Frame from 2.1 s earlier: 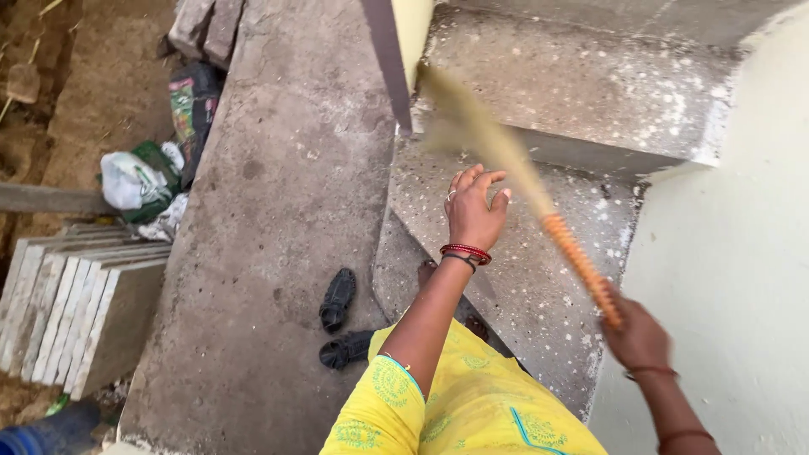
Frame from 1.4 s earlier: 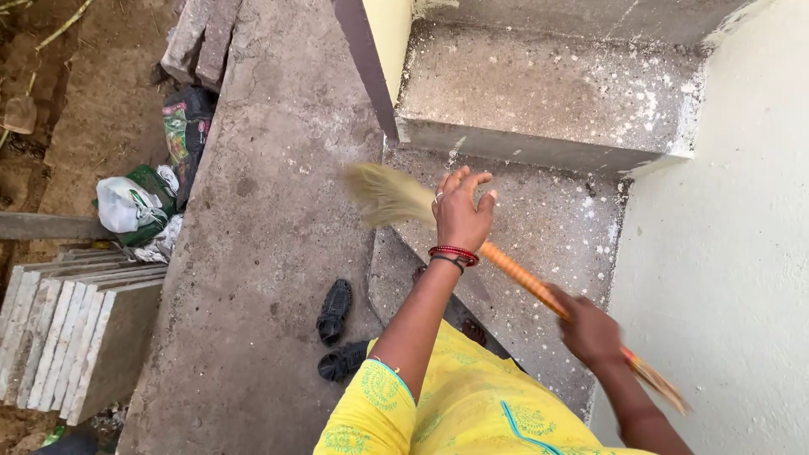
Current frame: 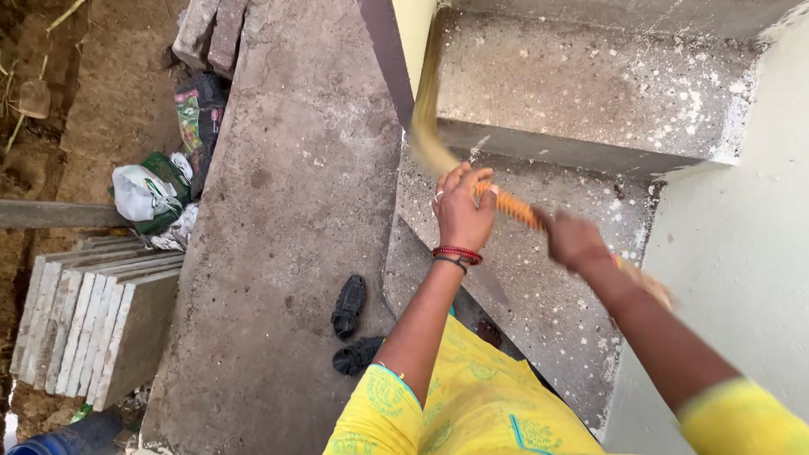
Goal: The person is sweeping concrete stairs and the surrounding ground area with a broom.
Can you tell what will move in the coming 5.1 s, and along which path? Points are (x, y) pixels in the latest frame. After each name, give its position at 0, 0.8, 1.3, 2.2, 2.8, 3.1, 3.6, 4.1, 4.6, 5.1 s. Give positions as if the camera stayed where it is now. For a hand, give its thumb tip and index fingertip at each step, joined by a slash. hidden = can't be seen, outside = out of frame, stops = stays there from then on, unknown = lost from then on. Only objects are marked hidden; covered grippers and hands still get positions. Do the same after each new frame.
grass broom with orange striped handle: (487, 192) (492, 140) (593, 235) (516, 350) (528, 268) (478, 277) (517, 261) (487, 262) (373, 298) (467, 341)
left hand: (494, 190)/(488, 173) (476, 193)/(468, 172) (498, 185)/(492, 165) (547, 350)/(550, 333) (504, 316)/(502, 300) (490, 308)/(488, 293) (475, 304)/(472, 287) (470, 316)/(468, 300) (425, 344)/(428, 328) (385, 374)/(391, 358)
right hand: (559, 233)/(534, 207) (550, 207)/(544, 180) (636, 347)/(648, 314) (528, 427)/(536, 411) (535, 331)/(542, 321) (508, 354)/(519, 327) (500, 336)/(507, 330) (510, 359)/(524, 335) (430, 367)/(438, 347) (445, 408)/(453, 410)

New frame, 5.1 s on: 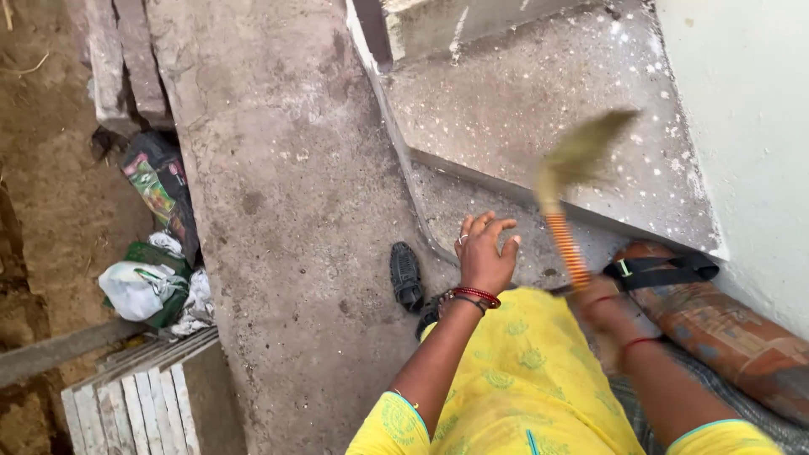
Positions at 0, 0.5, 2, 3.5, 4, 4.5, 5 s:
grass broom with orange striped handle: (554, 215) (582, 233) (533, 249) (632, 359) (586, 315) (518, 289) (508, 245)
left hand: (516, 242)/(513, 225) (601, 273)/(599, 253) (637, 328)/(643, 307) (637, 429)/(631, 408) (595, 401)/(589, 381) (537, 365)/(530, 345) (523, 336)/(512, 319)
right hand: (570, 289)/(578, 289) (605, 340)/(624, 319) (579, 353)/(587, 342) (641, 446)/(652, 428) (616, 405)/(628, 389) (571, 370)/(581, 346) (556, 311)/(566, 300)

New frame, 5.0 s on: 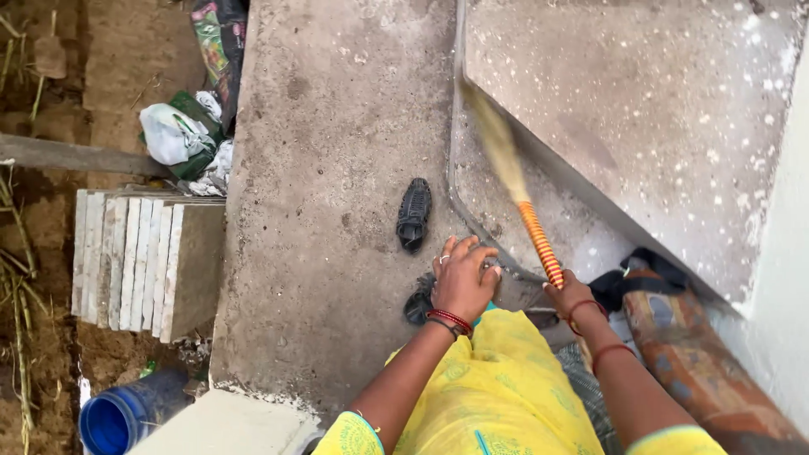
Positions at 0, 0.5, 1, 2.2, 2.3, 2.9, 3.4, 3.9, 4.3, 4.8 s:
grass broom with orange striped handle: (525, 205) (531, 202) (468, 222) (368, 273) (371, 254) (285, 233) (369, 193) (496, 231) (396, 218) (402, 213)
left hand: (497, 273)/(494, 254) (504, 257)/(497, 238) (489, 264)/(481, 248) (367, 336)/(364, 323) (356, 340)/(355, 326) (306, 335)/(303, 323) (396, 231)/(375, 227) (469, 269)/(455, 274) (507, 313)/(496, 318) (532, 333)/(518, 337)
right hand: (544, 285)/(559, 281) (555, 262)/(569, 255) (520, 281)/(525, 266) (423, 337)/(427, 336) (430, 332)/(435, 334) (398, 263)/(395, 242) (452, 136)/(451, 120) (474, 165)/(472, 161) (471, 138)/(451, 126) (465, 161)/(457, 144)

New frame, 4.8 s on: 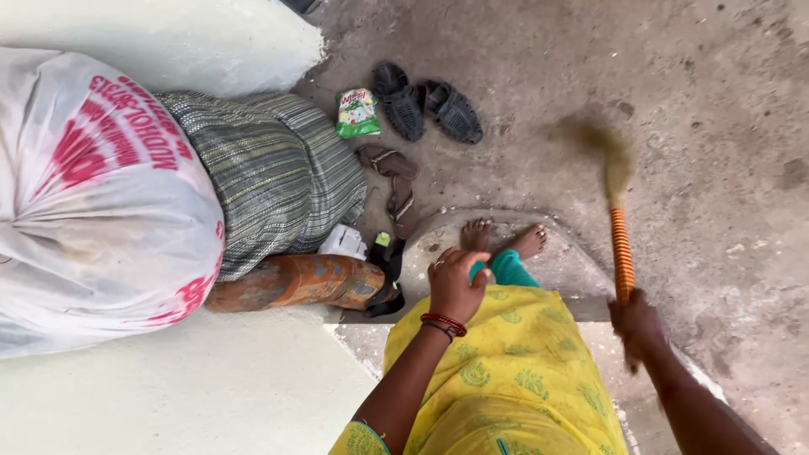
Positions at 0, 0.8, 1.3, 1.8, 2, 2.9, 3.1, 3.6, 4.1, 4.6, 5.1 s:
grass broom with orange striped handle: (617, 211) (518, 236) (573, 243) (583, 246) (662, 199) outside (547, 18) (554, 132) (565, 158) (572, 140) (574, 11)
left hand: (484, 273)/(486, 259) (518, 275)/(517, 259) (537, 274)/(535, 258) (556, 261)/(556, 245) (551, 238)/(552, 222) (528, 60)/(520, 46) (588, 105)/(581, 93) (594, 124)/(587, 110) (583, 140)/(577, 126) (590, 126)/(582, 113) (557, 119)/(546, 108)
right hand: (611, 301)/(627, 304) (592, 337)/(598, 310) (636, 341)/(646, 313) (665, 324)/(667, 303) (654, 296)/(670, 291) (613, 82)/(612, 52) (675, 87)/(672, 56) (658, 125)/(647, 115) (676, 161)/(658, 143) (688, 140)/(667, 122) (673, 79)/(677, 54)

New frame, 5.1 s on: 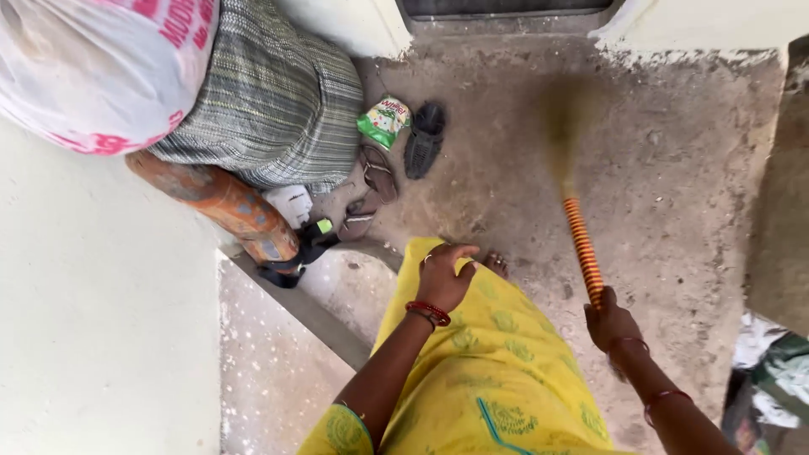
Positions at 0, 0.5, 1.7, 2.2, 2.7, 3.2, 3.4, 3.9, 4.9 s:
grass broom with orange striped handle: (570, 201) (500, 131) (440, 123) (487, 121) (470, 151) (469, 167) (470, 196) (506, 192) (476, 133)
left hand: (474, 265)/(475, 251) (464, 187)/(465, 173) (450, 147)/(453, 136) (423, 157)/(425, 147) (430, 177)/(433, 168) (435, 184)/(440, 175) (443, 191)/(449, 183) (447, 173)/(452, 164) (511, 149)/(523, 139)
right hand: (587, 306)/(605, 292) (544, 224)/(557, 211) (489, 201)/(497, 185) (500, 220)/(519, 203) (483, 250)/(501, 236) (474, 261)/(495, 246) (485, 263)/(496, 256) (504, 262)/(518, 260) (504, 216)/(515, 205)

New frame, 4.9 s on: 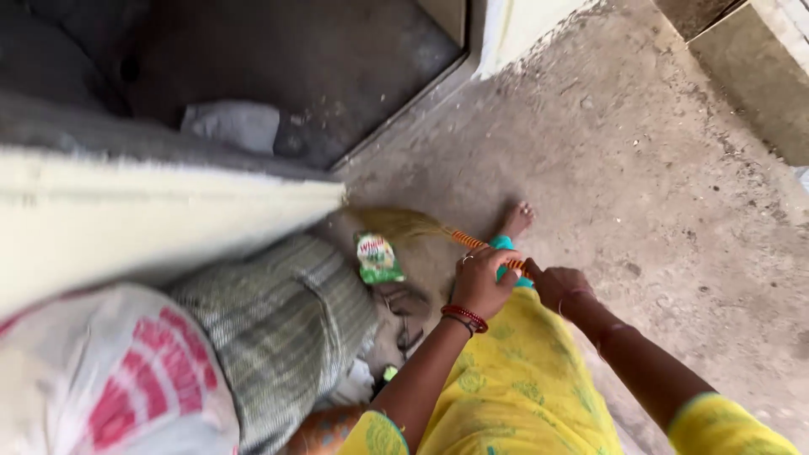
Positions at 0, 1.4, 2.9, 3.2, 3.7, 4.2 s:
grass broom with orange striped handle: (455, 235) (589, 121) (623, 6) outside (576, 61) (568, 75)
left hand: (516, 273)/(518, 257) (676, 103)/(688, 92) outside outside (623, 6)/(634, 4) (614, 38)/(626, 31)
right hand: (538, 285)/(537, 266) (646, 169)/(647, 199) (628, 88)/(643, 78) (611, 86)/(636, 82) (583, 154)/(600, 140) (580, 170)/(594, 159)

